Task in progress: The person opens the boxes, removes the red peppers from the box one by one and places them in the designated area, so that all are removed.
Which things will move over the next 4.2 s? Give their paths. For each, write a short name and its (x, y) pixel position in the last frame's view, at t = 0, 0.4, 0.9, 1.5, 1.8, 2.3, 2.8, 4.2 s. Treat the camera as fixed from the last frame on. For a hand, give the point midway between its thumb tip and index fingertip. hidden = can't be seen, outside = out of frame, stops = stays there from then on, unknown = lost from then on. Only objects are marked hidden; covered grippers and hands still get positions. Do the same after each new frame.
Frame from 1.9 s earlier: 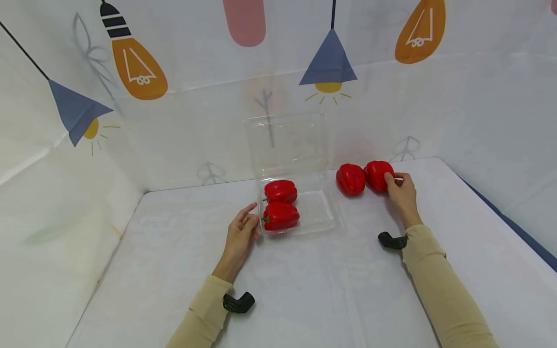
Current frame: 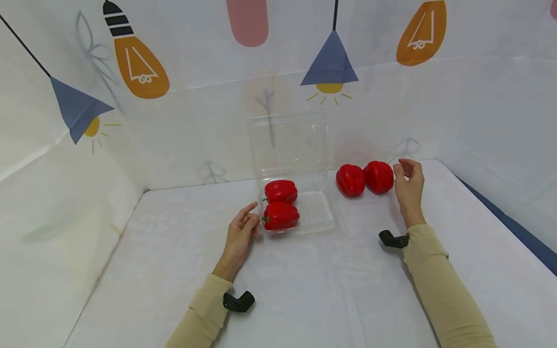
right hand: (404, 161) (386, 159) (363, 166) (340, 175) (330, 183) (315, 192) (305, 200) (285, 218)

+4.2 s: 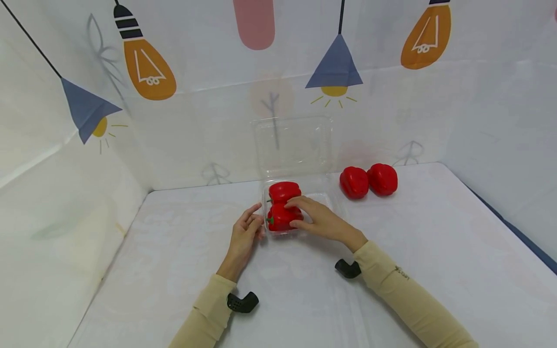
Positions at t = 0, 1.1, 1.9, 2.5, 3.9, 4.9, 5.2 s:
red bell pepper: (285, 218) (286, 217) (288, 214) (289, 213) (316, 203) (331, 199) (334, 198)
right hand: (289, 219) (287, 218) (289, 212) (295, 208) (321, 201) (339, 195) (343, 194)

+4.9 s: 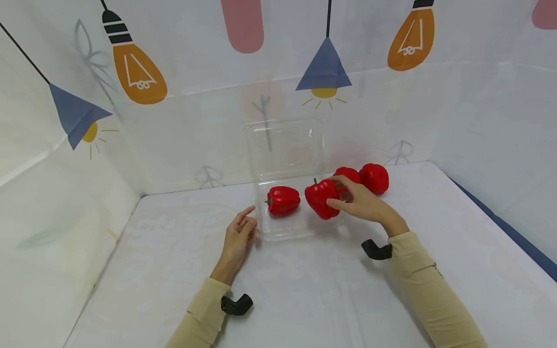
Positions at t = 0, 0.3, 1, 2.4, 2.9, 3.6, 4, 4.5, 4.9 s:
red bell pepper: (323, 199) (326, 198) (340, 195) (357, 204) stops
right hand: (331, 195) (335, 194) (347, 191) (366, 201) stops

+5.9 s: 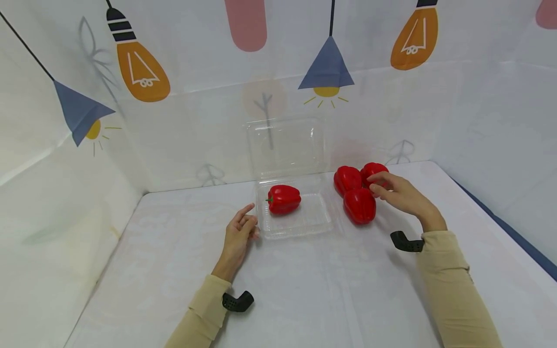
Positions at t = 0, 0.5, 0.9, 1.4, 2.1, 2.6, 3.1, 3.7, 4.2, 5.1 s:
right hand: (374, 186) (358, 186) (348, 188) (345, 188) (324, 197) (308, 206) (303, 204) (292, 200) (281, 201) (281, 201)

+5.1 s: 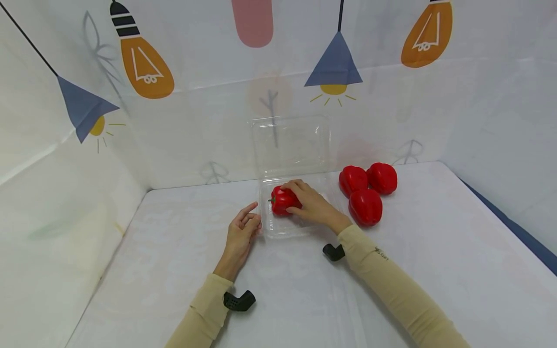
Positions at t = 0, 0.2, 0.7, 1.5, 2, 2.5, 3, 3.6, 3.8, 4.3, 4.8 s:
red bell pepper: (287, 200) (287, 200) (292, 198) (298, 199) (305, 199) (313, 199) (319, 200) (327, 201) (333, 199) (350, 192) (370, 186)
left hand: (258, 211) (258, 211) (258, 211) (258, 212) (258, 212) (258, 212) (258, 212) (258, 212) (258, 213) (259, 215) (258, 225)
right hand: (285, 201) (286, 200) (292, 200) (299, 199) (307, 199) (315, 199) (321, 199) (330, 198) (338, 195) (358, 187) (379, 178)

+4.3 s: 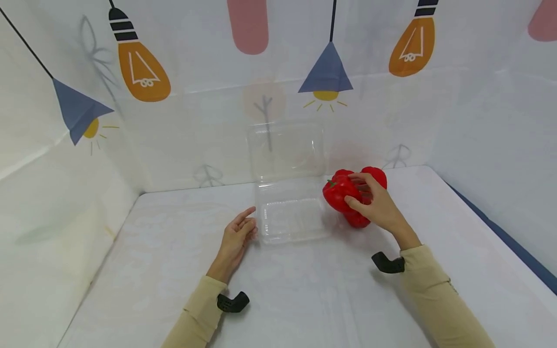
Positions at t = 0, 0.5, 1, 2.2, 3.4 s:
red bell pepper: (343, 193) (361, 188) (374, 187) (391, 207) (389, 207)
clear plastic clamshell box: (291, 184) (293, 190) (298, 196) (297, 213) (301, 223)
left hand: (254, 216) (254, 226) (253, 234) (253, 257) (255, 260)
right hand: (350, 189) (369, 180) (386, 178) (402, 200) (401, 201)

